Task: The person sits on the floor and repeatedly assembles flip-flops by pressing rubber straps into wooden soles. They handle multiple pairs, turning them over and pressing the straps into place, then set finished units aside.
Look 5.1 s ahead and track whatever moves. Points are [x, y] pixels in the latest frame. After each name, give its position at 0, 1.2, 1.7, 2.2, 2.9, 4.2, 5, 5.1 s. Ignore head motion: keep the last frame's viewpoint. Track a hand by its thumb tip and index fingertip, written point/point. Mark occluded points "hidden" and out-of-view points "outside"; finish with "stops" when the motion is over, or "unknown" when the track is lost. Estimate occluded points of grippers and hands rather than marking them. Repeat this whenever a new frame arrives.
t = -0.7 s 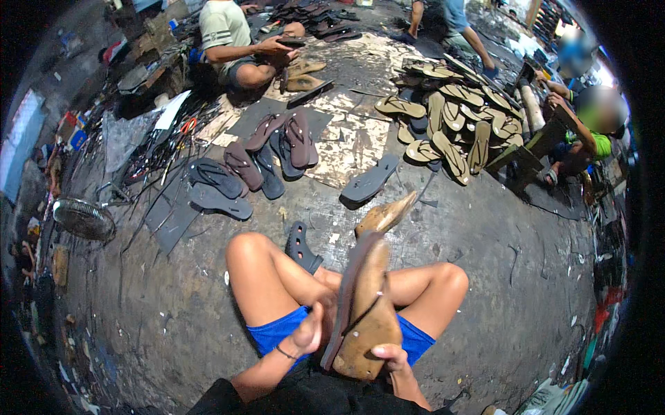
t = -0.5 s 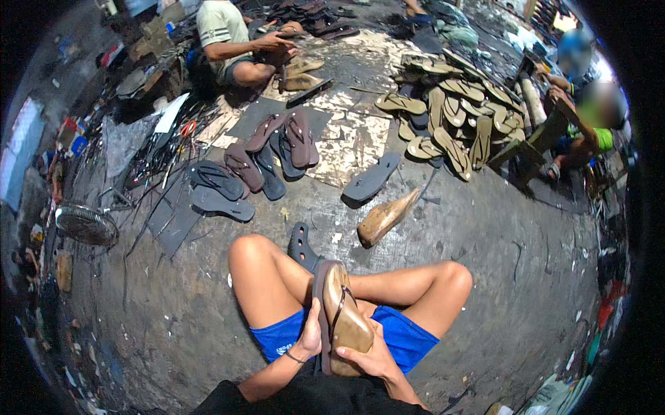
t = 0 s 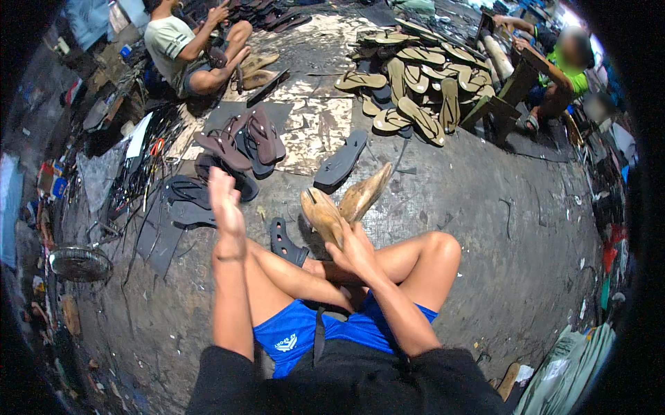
wooden shoe last with slotted toe: [326, 220] [300, 221] [300, 221] [326, 217] [295, 298] [274, 270] [307, 309] [320, 305]
brown flip-flop with dark sole: [341, 160] [305, 294] [300, 291] [318, 308] [282, 289] [275, 264] [328, 270] [344, 261]
left hand: [215, 178]/[220, 170] [303, 319]/[300, 282] [297, 304]/[292, 287] [326, 317]/[336, 288] [257, 286]/[292, 266] [274, 281]/[272, 255] [295, 369]/[300, 305] [301, 380]/[302, 304]
right hand: [329, 245]/[344, 219] [337, 318]/[315, 292] [323, 309]/[308, 278] [329, 230]/[339, 217] [313, 337]/[321, 298] [314, 324]/[315, 274] [356, 328]/[335, 318] [343, 324]/[322, 310]

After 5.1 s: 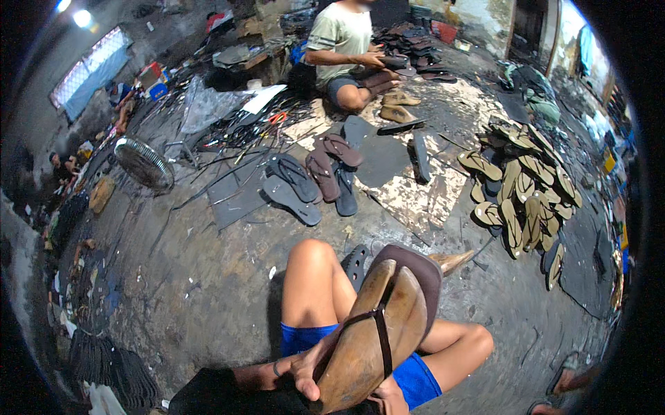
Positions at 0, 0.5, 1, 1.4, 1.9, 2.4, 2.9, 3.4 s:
wooden shoe last with slotted toe: [374, 337] [403, 351] [410, 362] [406, 359] [377, 346] [522, 346] [464, 330] [470, 335]
brown flip-flop with dark sole: [397, 311] [392, 323] [393, 342] [393, 329] [338, 268] [324, 167] stops
left hand: [323, 390]/[353, 328] [374, 324]/[372, 325] [365, 368]/[373, 375] [356, 343]/[384, 350] [338, 236]/[369, 244] [294, 181]/[307, 176] [413, 256]/[412, 232] [429, 264]/[446, 239]
right hand: [377, 362]/[360, 342] [411, 371]/[405, 331] [413, 369]/[406, 339] [414, 375]/[395, 344] [373, 367]/[384, 347] [512, 360]/[524, 356] [434, 336]/[437, 343] [424, 314]/[431, 320]

